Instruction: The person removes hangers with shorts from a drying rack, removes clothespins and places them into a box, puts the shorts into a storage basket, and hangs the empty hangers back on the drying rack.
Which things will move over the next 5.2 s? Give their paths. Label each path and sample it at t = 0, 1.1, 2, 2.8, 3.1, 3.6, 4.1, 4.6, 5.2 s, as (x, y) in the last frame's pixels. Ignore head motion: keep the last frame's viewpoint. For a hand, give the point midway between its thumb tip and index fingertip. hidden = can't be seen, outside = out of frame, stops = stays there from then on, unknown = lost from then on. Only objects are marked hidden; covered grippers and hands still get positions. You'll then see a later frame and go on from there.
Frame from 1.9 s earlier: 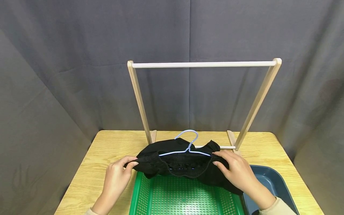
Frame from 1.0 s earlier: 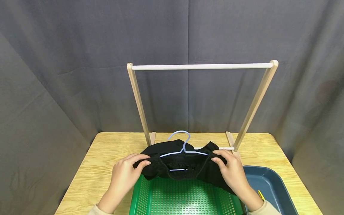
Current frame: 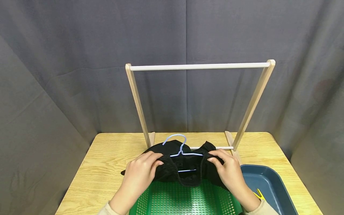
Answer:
light blue wire hanger: (180, 156) (168, 156) (163, 159) (158, 157) (156, 155) (153, 150) (152, 150) (153, 151) (160, 152)
left hand: (164, 157) (153, 158) (148, 161) (143, 159) (141, 158) (140, 155) (139, 154) (140, 154) (145, 153)
right hand: (207, 154) (210, 152) (223, 152) (230, 156) (231, 160) (223, 164) (214, 174) (205, 187) (204, 195)

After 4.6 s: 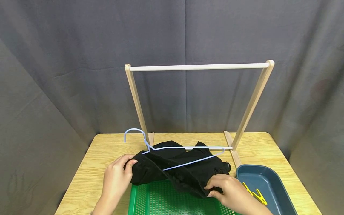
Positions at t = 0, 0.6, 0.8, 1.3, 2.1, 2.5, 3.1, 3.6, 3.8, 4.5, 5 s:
light blue wire hanger: (152, 152) (159, 153) (161, 154) (167, 157) (174, 160) (177, 161) (178, 162) (177, 163) (178, 161) (184, 160) (187, 159)
left hand: (139, 155) (145, 154) (146, 155) (150, 157) (156, 159) (158, 160) (159, 161) (159, 160) (158, 159) (150, 156) (144, 157)
right hand: (205, 187) (204, 195) (204, 197) (202, 195) (200, 169) (201, 157) (198, 160) (198, 159) (200, 158) (205, 156) (208, 157)

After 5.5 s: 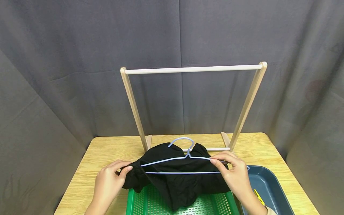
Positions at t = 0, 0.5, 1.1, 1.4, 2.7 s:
light blue wire hanger: (188, 160) (196, 158) (207, 155) (207, 155) hidden
left hand: (135, 162) (129, 162) (138, 169) (151, 179) unknown
right hand: (210, 157) (218, 156) (228, 153) (227, 153) unknown

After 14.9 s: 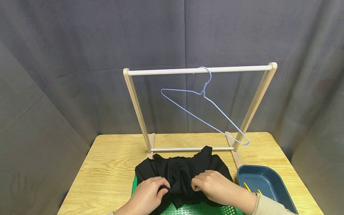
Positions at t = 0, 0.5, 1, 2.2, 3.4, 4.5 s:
black shorts: (181, 180) (180, 181) (181, 182) (180, 183) (183, 186) (175, 188)
left hand: (170, 185) (173, 175) (172, 158) (164, 156) (166, 173) (159, 158)
right hand: (195, 184) (191, 178) (187, 158) (192, 155) (201, 157) (189, 206)

